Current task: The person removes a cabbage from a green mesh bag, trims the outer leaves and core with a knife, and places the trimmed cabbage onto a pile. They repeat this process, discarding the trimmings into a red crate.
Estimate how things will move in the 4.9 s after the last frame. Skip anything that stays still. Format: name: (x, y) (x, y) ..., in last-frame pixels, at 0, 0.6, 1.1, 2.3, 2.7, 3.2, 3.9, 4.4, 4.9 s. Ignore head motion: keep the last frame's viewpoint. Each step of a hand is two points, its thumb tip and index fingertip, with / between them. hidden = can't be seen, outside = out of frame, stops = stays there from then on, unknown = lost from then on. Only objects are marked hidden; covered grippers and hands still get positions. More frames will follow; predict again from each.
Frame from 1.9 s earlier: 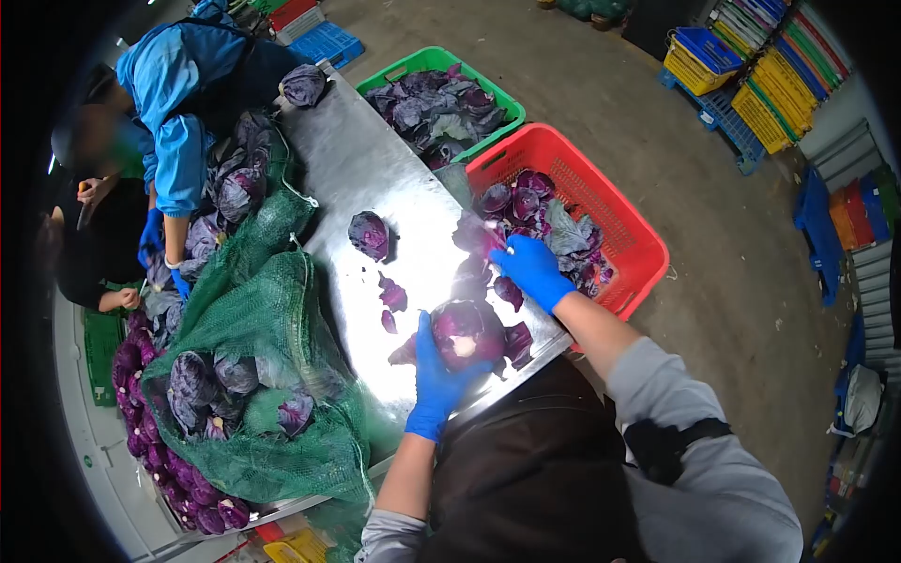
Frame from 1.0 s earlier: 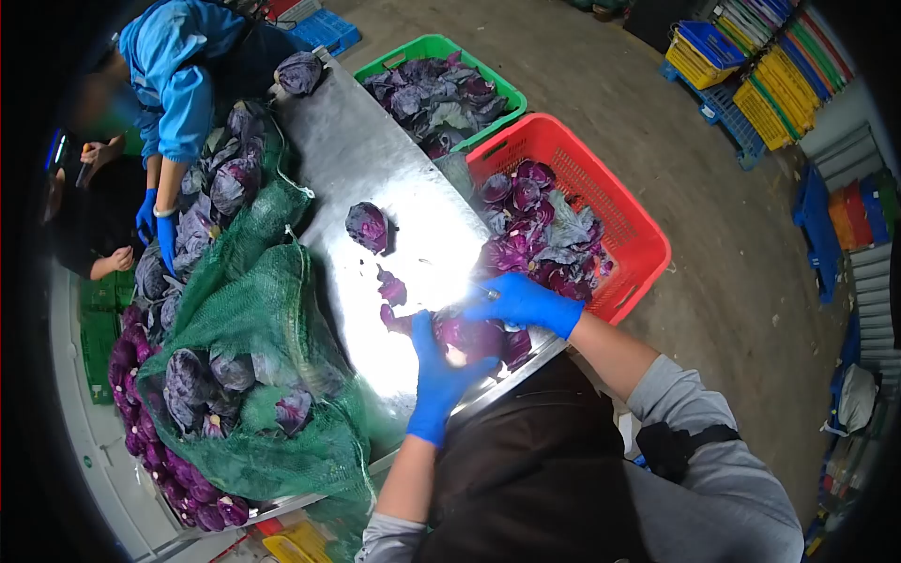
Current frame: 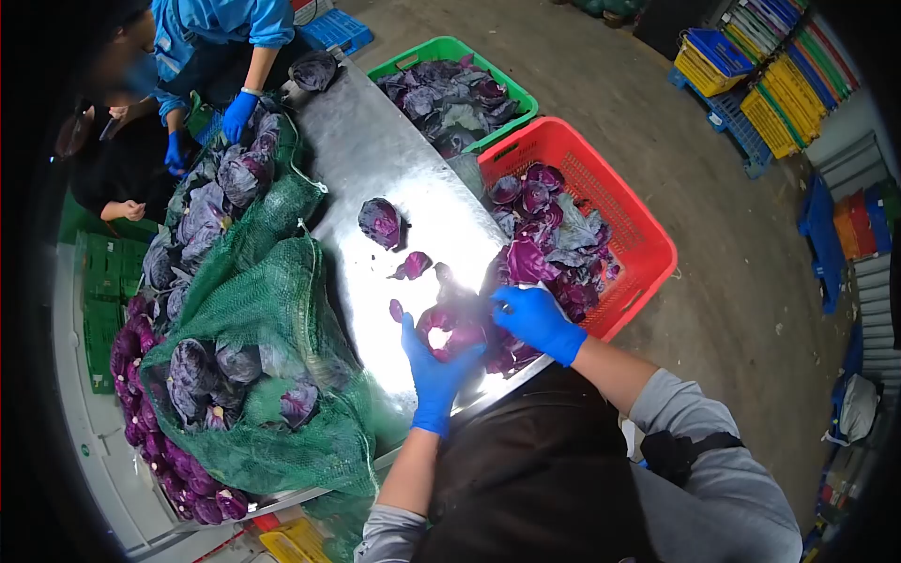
red cabbage: (452, 332) (459, 311) (469, 334) (466, 339) (463, 347) (462, 353) (456, 361) (399, 368) (333, 388)
curved knife: (486, 301) (461, 310) (487, 259) (490, 292) (487, 268) (486, 324) (507, 305) (413, 334) (313, 397)
left hand: (479, 348)/(410, 317) (489, 334)/(450, 296) (489, 368)/(428, 318) (488, 358)/(428, 324) (464, 370)/(430, 322) (479, 374)/(422, 335) (449, 374)/(417, 338) (359, 392)/(380, 351) (309, 398)/(331, 370)
right hand: (498, 313)/(495, 298) (480, 321)/(477, 273) (479, 264)/(495, 260) (482, 306)/(479, 303) (491, 287)/(489, 266) (479, 333)/(474, 319) (503, 318)/(502, 313) (429, 353)/(410, 314) (343, 415)/(327, 388)

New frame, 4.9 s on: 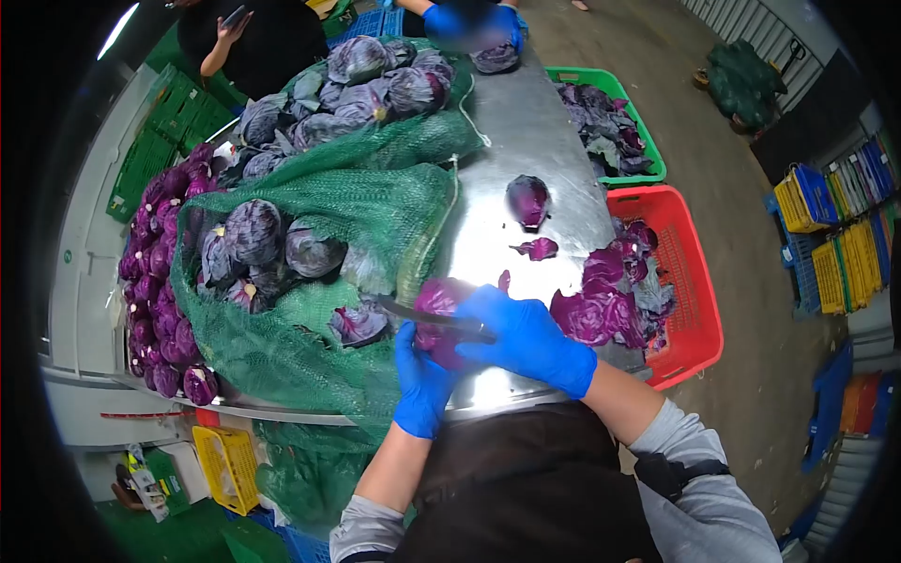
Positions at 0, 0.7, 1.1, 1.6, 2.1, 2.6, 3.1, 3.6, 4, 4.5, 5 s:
red cabbage: (449, 321) (170, 329) (155, 332) hidden hidden hidden hidden hidden hidden hidden hidden
red cabbage: (255, 232) (255, 232) (255, 232) (255, 232) (254, 229) (251, 256) (413, 296) (544, 303) (505, 311) (511, 299) (522, 302)
curved knife: (438, 320) (556, 324) (570, 310) (567, 302) (562, 287) (572, 279) (582, 271) (591, 322) (565, 323) (552, 314) (549, 298)
left hand: (403, 321)/(438, 305) (152, 357)/(161, 324) (141, 350)/(149, 331) (148, 273)/(150, 261) (250, 237)/(210, 221) (243, 269)/(227, 265) (375, 320)/(365, 265) (547, 300)/(517, 252) (531, 341)/(497, 276) (540, 324)/(501, 261) (552, 319)/(508, 257)
right hand: (465, 350)/(460, 317) (555, 295)/(557, 301) (570, 298)/(569, 299) (566, 298)/(566, 302) (549, 300)/(548, 305) (543, 299)/(546, 305) (579, 269)/(580, 275) (585, 328)/(586, 314) (557, 336)/(559, 320) (557, 333)/(562, 328) (553, 320)/(556, 319)

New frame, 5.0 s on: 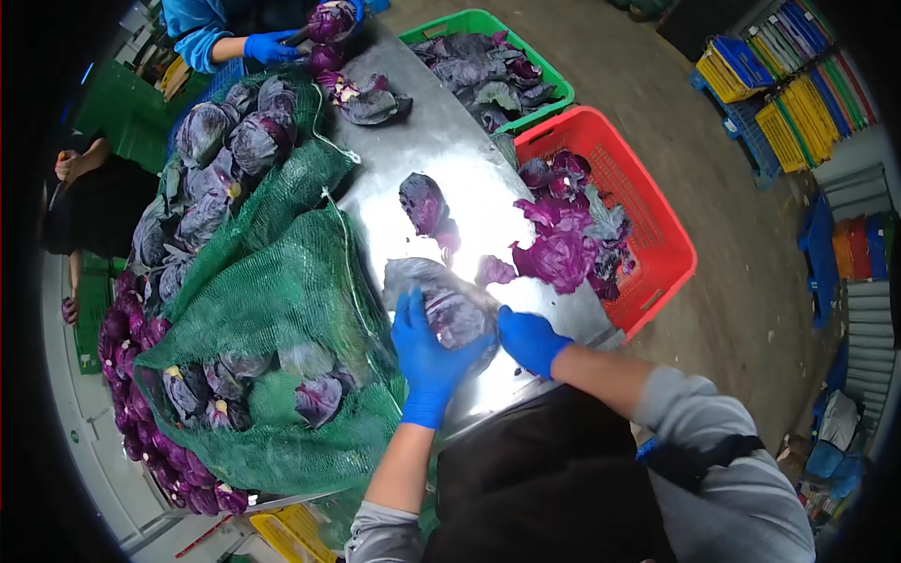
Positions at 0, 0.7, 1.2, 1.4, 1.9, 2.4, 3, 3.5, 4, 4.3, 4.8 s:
red cabbage: (453, 321) (473, 336) (474, 324) (490, 325) (507, 332) (500, 328) (502, 328) (508, 321) stops
curved knife: (481, 303) (543, 269) (550, 256) (562, 256) (529, 297) (511, 275) (531, 314) (552, 276) (514, 309) (526, 305) (553, 267)
cabbage stem end with outer leaves: hidden (518, 244) (522, 236) (542, 230) hidden hidden hidden hidden hidden hidden hidden
left hand: (486, 340)/(412, 294) (495, 367)/(436, 320) (492, 345)/(433, 300) (523, 348)/(473, 297) (540, 363)/(489, 303) (528, 355)/(462, 298) (540, 347)/(465, 296) (545, 349)/(478, 304) (541, 335)/(474, 292) (546, 334)/(474, 291) (545, 342)/(471, 298)
right hand: (494, 326)/(498, 319) (545, 294)/(541, 276) (553, 281)/(551, 272) (561, 277)/(559, 272) (530, 317)/(524, 282) (518, 301)/(507, 273) (529, 342)/(551, 280) (546, 290)/(543, 263) (544, 319)/(545, 276) (552, 312)/(556, 267) (553, 273)/(550, 264)

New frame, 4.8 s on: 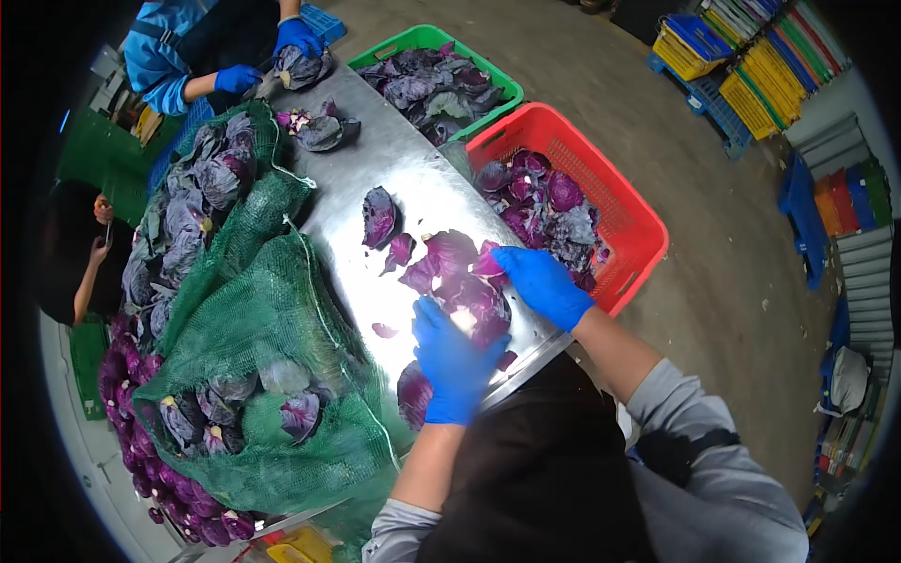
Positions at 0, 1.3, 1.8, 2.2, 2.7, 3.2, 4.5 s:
red cabbage: (469, 314) (460, 316) (464, 299) (459, 294) (474, 307) (460, 311) (444, 349)
curved knife: (496, 258) (517, 216) (489, 282) (458, 269) (506, 240) (476, 285) (456, 316)
left hand: (501, 333)/(421, 298) (483, 359)/(414, 298) (498, 319)/(413, 276) (498, 310)/(417, 268) (501, 334)/(422, 288) (485, 322)/(416, 293) (465, 366)/(409, 322)
right hand: (495, 263)/(494, 256) (502, 246)/(511, 236) (489, 301)/(498, 253) (475, 286)/(479, 268) (501, 251)/(509, 264) (476, 293)/(483, 227) (467, 333)/(449, 303)

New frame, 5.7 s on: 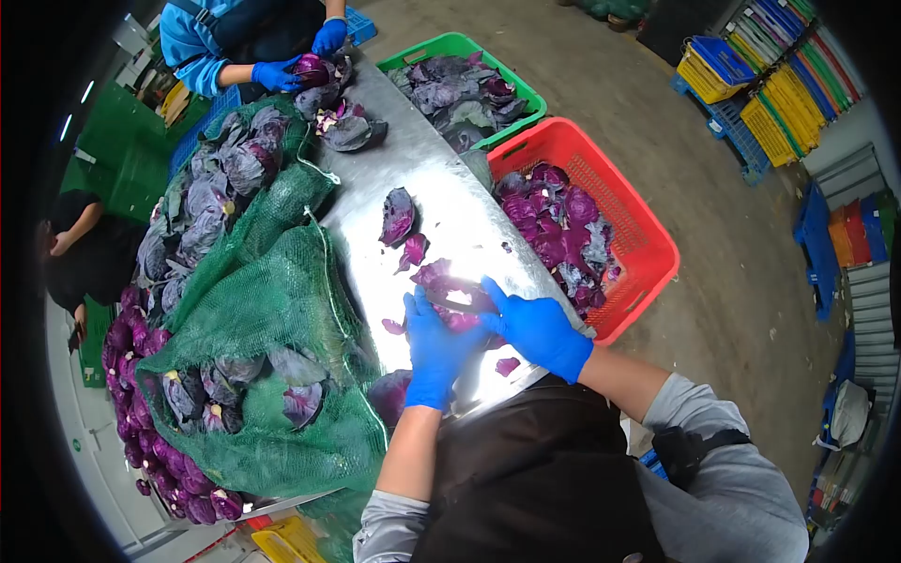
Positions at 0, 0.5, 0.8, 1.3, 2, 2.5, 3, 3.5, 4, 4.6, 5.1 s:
red cabbage: (459, 312) (459, 317) (460, 317) (468, 330) (465, 347) (451, 358) (447, 346) (449, 338) (410, 388) (273, 480) (180, 482)
curved knife: (463, 305) (491, 260) (497, 254) (442, 246) (476, 292) (457, 323) (501, 303) (531, 290) (470, 300) (453, 273) (455, 319)
left hand: (482, 323)/(429, 289) (485, 347)/(412, 308) (478, 322)/(425, 298) (490, 356)/(427, 310) (476, 368)/(434, 325) (453, 366)/(420, 333) (444, 345)/(418, 319) (423, 337)/(416, 317) (413, 370)/(430, 337) (264, 476)/(260, 440) (181, 501)/(177, 478)
right hand: (485, 322)/(487, 275) (487, 271)/(504, 266) (503, 283)/(515, 232) (451, 266)/(437, 242) (473, 312)/(469, 299) (473, 341)/(469, 298) (501, 312)/(499, 278) (520, 302)/(516, 292) (474, 316)/(467, 306) (446, 296)/(449, 296) (451, 294)/(450, 295)

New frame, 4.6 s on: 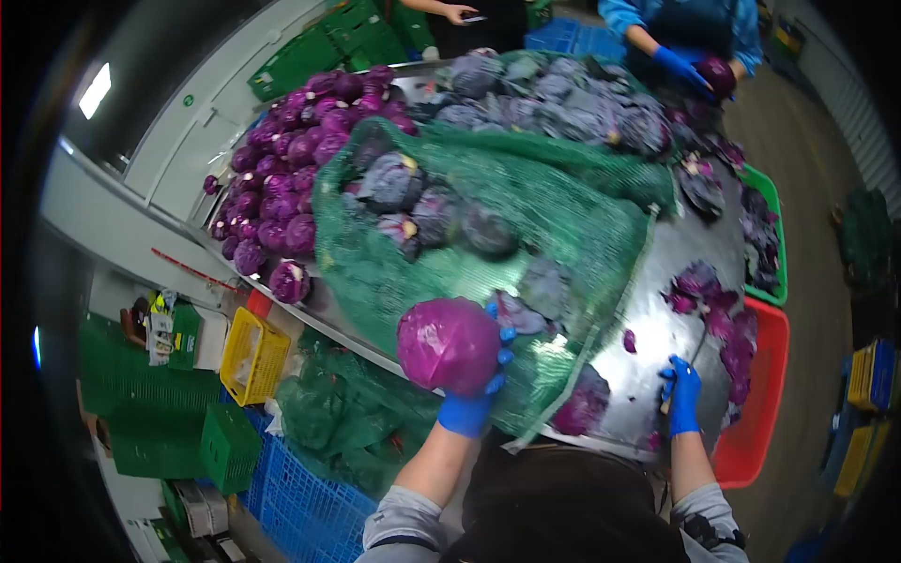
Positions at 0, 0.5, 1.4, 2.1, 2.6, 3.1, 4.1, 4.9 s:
red cabbage: (449, 345) (283, 226) hidden hidden hidden hidden hidden hidden
red cabbage: (487, 231) (487, 231) (487, 231) (497, 258) (468, 254) (482, 259) (577, 298) (679, 381)
curved knife: (694, 352) (657, 378) (694, 353) (687, 349) (684, 349) (681, 349) (653, 333) (723, 385)
green mesh bag: (486, 267) (486, 267) (486, 267) (486, 267) (486, 267) (486, 267) (525, 260) (615, 283)
left hand: (444, 332)/(488, 308) (263, 238)/(283, 220) (346, 171)/(362, 168) (524, 272)/(492, 216) (491, 255)/(442, 243) (485, 242)/(463, 228) (550, 267)/(555, 264) (692, 406)/(706, 353)
right hand: (677, 360)/(674, 361) (674, 361)/(672, 361) (672, 367)/(672, 366) (666, 360)/(663, 364) (665, 361)/(661, 362) (663, 363)/(660, 363) (638, 348)/(639, 336) (717, 385)/(714, 374)

